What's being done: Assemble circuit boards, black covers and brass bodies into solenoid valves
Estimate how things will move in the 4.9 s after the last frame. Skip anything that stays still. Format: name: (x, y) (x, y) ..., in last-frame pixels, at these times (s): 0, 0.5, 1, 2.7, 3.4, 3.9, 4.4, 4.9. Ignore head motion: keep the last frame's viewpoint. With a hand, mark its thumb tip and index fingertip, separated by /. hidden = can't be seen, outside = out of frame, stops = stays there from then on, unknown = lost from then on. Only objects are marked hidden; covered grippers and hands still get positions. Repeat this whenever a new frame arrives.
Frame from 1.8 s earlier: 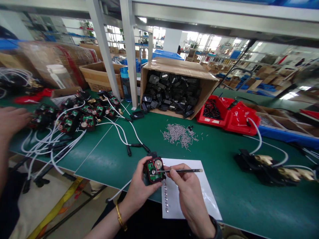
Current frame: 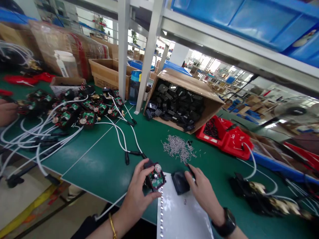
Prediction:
solenoid valve body with circuit board, brass fitting and white cable: (155, 177) (167, 191) (164, 190) (180, 193) (171, 185) stops
black plastic cover: (180, 182) (186, 182) (178, 189) (192, 203) (170, 192) stops
black tweezers: (190, 171) hidden hidden (209, 206) (194, 195) (188, 159) (197, 176) (186, 179)
left hand: (157, 192)/(154, 170) (167, 201)/(169, 180) (166, 202)/(171, 185) (125, 194)/(123, 197) (158, 139)/(155, 139) (166, 140)/(164, 138) (164, 167)/(160, 163) (166, 175)/(167, 177)
right hand: (183, 175)/(183, 171) (191, 178)/(184, 171) (179, 190)/(173, 176) (193, 222)/(188, 196) (196, 191)/(188, 184) (189, 166)/(188, 165) (187, 179)/(186, 178) (183, 182)/(179, 183)

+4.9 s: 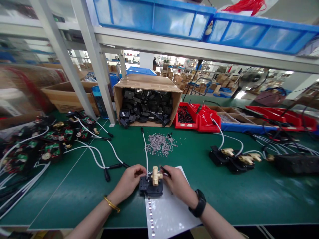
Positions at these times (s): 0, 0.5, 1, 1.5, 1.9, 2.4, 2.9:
black tweezers: (165, 171) (175, 159) (167, 151) (180, 209) (167, 208) (165, 205) (168, 212)
left hand: (145, 176)/(147, 177) (137, 160)/(141, 160) (145, 149)/(143, 147) (148, 149)/(146, 148) (144, 147)/(143, 148) (133, 194)/(133, 195) (143, 195)/(144, 197)
right hand: (163, 176)/(160, 177) (168, 163)/(169, 168) (169, 156)/(168, 155) (168, 204)/(167, 207) (166, 205)/(161, 207) (167, 205)/(160, 206) (168, 210)/(158, 201)

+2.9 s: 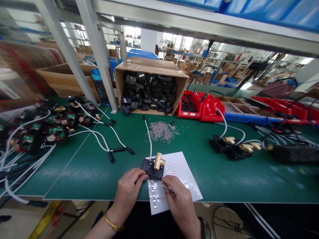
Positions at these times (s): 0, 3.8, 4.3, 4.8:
solenoid valve body with circuit board, brass fitting and white cable: (154, 167) (207, 143) stops
black plastic cover: (153, 174) (205, 149) stops
black tweezers: (169, 190) hidden (154, 159) (135, 154)
solenoid valve body with circuit board, brass fitting and white cable: (56, 135) (105, 154) (125, 164) (120, 164)
left hand: (146, 175)/(147, 177) (113, 139)/(102, 138) (122, 166)/(133, 151) (126, 173)/(116, 154)

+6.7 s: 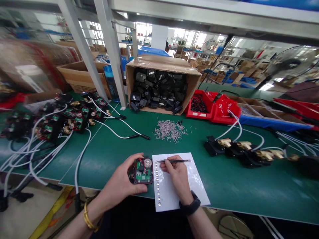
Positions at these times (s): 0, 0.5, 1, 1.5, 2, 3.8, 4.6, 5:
black tweezers: (175, 161) (168, 166) (168, 167) (167, 167) (168, 166) (190, 115) (181, 174) (177, 172)
solenoid valve body with circuit board, brass fitting and white cable: (142, 171) (143, 166) (143, 165) (143, 165) (142, 165) hidden (145, 164) (152, 170)
black plastic cover: hidden hidden hidden hidden hidden (181, 117) (185, 174) (181, 166)
left hand: (147, 187)/(144, 159) (146, 180)/(138, 156) (146, 179)/(138, 155) (147, 178)/(138, 155) (147, 176)/(138, 155) unknown
right hand: (165, 159)/(169, 160) (162, 167)/(163, 166) (158, 166)/(161, 165) (157, 166)/(159, 165) (157, 166)/(159, 165) (185, 116)/(185, 119) (199, 175)/(176, 168) (185, 156)/(172, 155)

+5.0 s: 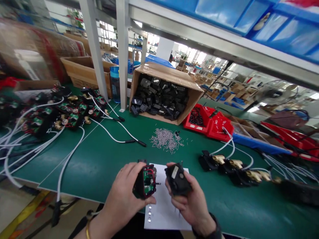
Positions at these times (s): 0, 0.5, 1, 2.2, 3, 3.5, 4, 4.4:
black tweezers: (173, 186) (167, 183) (161, 180) (187, 184) (189, 172) (178, 149) (177, 162) (178, 166)
solenoid valve body with circuit board, brass fitting and white cable: (147, 181) (150, 182) (146, 178) (167, 178) (164, 182) stops
black plastic cover: (177, 179) (156, 184) (148, 180) (172, 183) (164, 189) stops
left hand: (151, 199)/(145, 167) (150, 192)/(155, 168) (146, 188)/(145, 163) (123, 187)/(126, 183) (150, 142)/(149, 148) (153, 145)/(156, 148) (156, 146)/(156, 146) (152, 151)/(152, 151)
right hand: (184, 170)/(170, 167) (157, 185)/(156, 168) (147, 186)/(148, 174) (172, 194)/(170, 174) (185, 169)/(180, 168) (177, 155)/(177, 155) (170, 171)/(169, 168) (172, 170)/(169, 170)

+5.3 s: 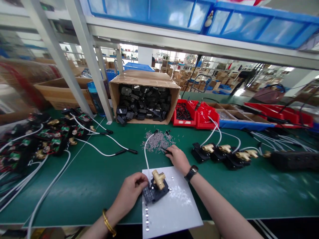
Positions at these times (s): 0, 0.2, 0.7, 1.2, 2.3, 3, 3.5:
black tweezers: (167, 151) (166, 148) (182, 179) (180, 192) (164, 180) (163, 186) (164, 187)
solenoid valve body with circuit board, brass fitting and white cable: (157, 187) (157, 184) (160, 186) (159, 187) (154, 180) (153, 183) (154, 184)
black plastic cover: (157, 194) (158, 192) (160, 193) (159, 194) (153, 188) (153, 189) (153, 191)
left hand: (147, 183)/(148, 186) (148, 182)/(149, 187) (149, 183)/(151, 186) (147, 189)/(153, 188) (130, 185)/(130, 184) (146, 198)/(148, 199) (146, 195)/(137, 199)
right hand: (168, 155)/(165, 154) (168, 152)/(167, 153) (174, 183)/(175, 181) (175, 189)/(169, 187) (158, 192)/(156, 172) (159, 194)/(157, 174) (161, 195)/(157, 174)

